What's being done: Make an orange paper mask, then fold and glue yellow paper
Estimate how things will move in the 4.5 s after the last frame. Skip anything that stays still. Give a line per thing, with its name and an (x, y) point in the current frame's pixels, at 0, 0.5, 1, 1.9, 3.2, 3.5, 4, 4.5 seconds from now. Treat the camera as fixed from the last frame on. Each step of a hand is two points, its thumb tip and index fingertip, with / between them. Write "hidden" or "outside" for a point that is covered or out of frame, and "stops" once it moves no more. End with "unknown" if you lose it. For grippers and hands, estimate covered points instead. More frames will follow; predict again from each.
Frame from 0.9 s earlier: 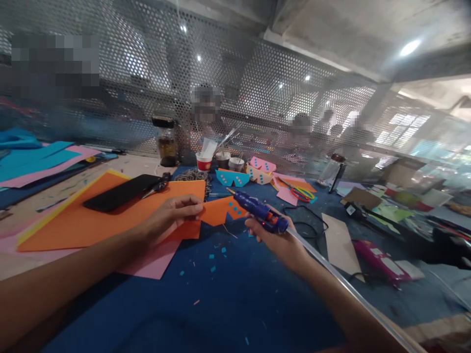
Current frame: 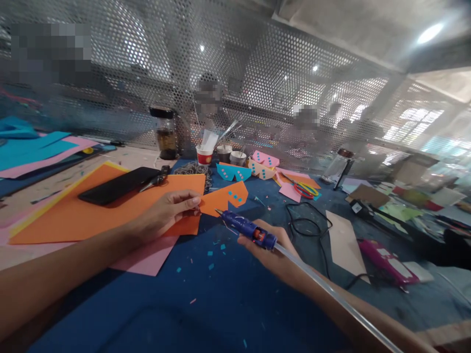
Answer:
orange paper mask with blue dots: (224, 198) (228, 207) (229, 210) stops
blue hot glue gun: (247, 229) (241, 237) (239, 237) (240, 234) (238, 236) stops
left hand: (202, 200)/(201, 202) (205, 205)/(205, 209) stops
right hand: (239, 238)/(247, 242) (241, 249)/(241, 244) (244, 251)/(243, 242) (243, 246)/(244, 239) (242, 246)/(244, 240) (243, 247)/(242, 241) stops

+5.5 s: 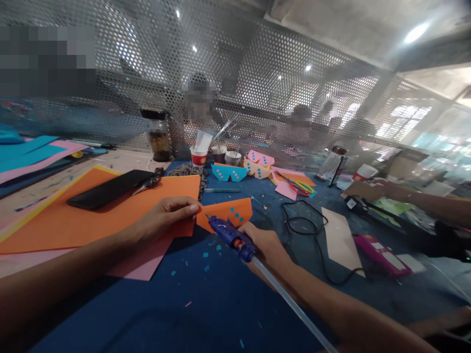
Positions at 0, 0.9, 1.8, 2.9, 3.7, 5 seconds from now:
blue hot glue gun: (231, 237) (231, 238) (231, 238) (231, 239) (231, 239) (241, 232)

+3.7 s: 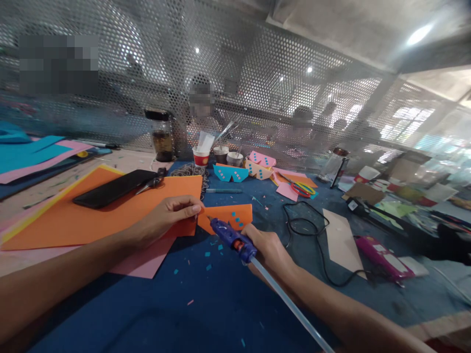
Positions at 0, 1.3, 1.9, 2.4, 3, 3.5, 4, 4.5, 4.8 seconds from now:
blue hot glue gun: (233, 239) (242, 232) (243, 240) (239, 251) (237, 253) (240, 247) (242, 239) (238, 242) (237, 242)
small blue paper dot: (208, 241) (208, 241) (208, 241) (208, 241) (207, 254) (205, 248) (208, 217) stops
right hand: (248, 252)/(243, 245) (237, 241)/(241, 238) (239, 262)/(244, 254) (239, 272)/(248, 263) (239, 272)/(248, 266) (239, 268)/(247, 262) (243, 249)/(242, 243) stops

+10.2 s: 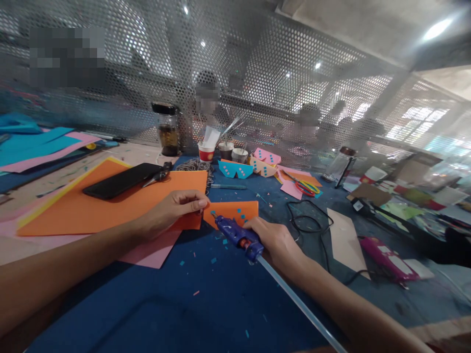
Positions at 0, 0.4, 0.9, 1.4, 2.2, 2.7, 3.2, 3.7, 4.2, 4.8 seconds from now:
blue hot glue gun: (239, 237) (239, 237) (239, 238) (239, 238) (249, 229) (239, 257) (226, 279) stops
right hand: (247, 243)/(243, 236) (248, 242)/(243, 235) (248, 244)/(243, 237) (248, 244)/(244, 236) (257, 235)/(250, 227) (258, 266)/(240, 247) (252, 283)/(228, 266) (230, 231)/(230, 231) (229, 189)/(226, 193) (223, 204)/(222, 204)

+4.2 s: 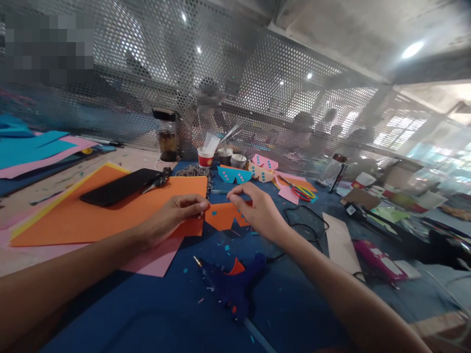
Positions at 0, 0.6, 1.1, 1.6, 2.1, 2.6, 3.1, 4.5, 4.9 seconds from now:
orange paper mask with blue dots: (228, 214) (224, 217) (221, 218) (220, 218) (223, 217) (222, 217) (222, 217) (230, 198) (236, 206)
small blue paper dot: (214, 213) (214, 214) (215, 215) (215, 216) (215, 218) (215, 220) hidden (211, 202) (216, 212)
left hand: (209, 206)/(208, 211) (211, 206)/(209, 212) (211, 208)/(211, 212) (212, 208)/(210, 214) (212, 210)/(211, 215) (213, 210)/(211, 216) (212, 210)/(211, 216) (207, 196)/(203, 205) (215, 217)/(213, 212)
right hand: (232, 196)/(229, 199) (225, 210)/(224, 210) (221, 214)/(220, 215) (223, 213)/(220, 215) (223, 217)/(218, 209) (222, 218)/(221, 213) (222, 217)/(221, 213) (230, 216)/(230, 215) (229, 220)/(228, 220)

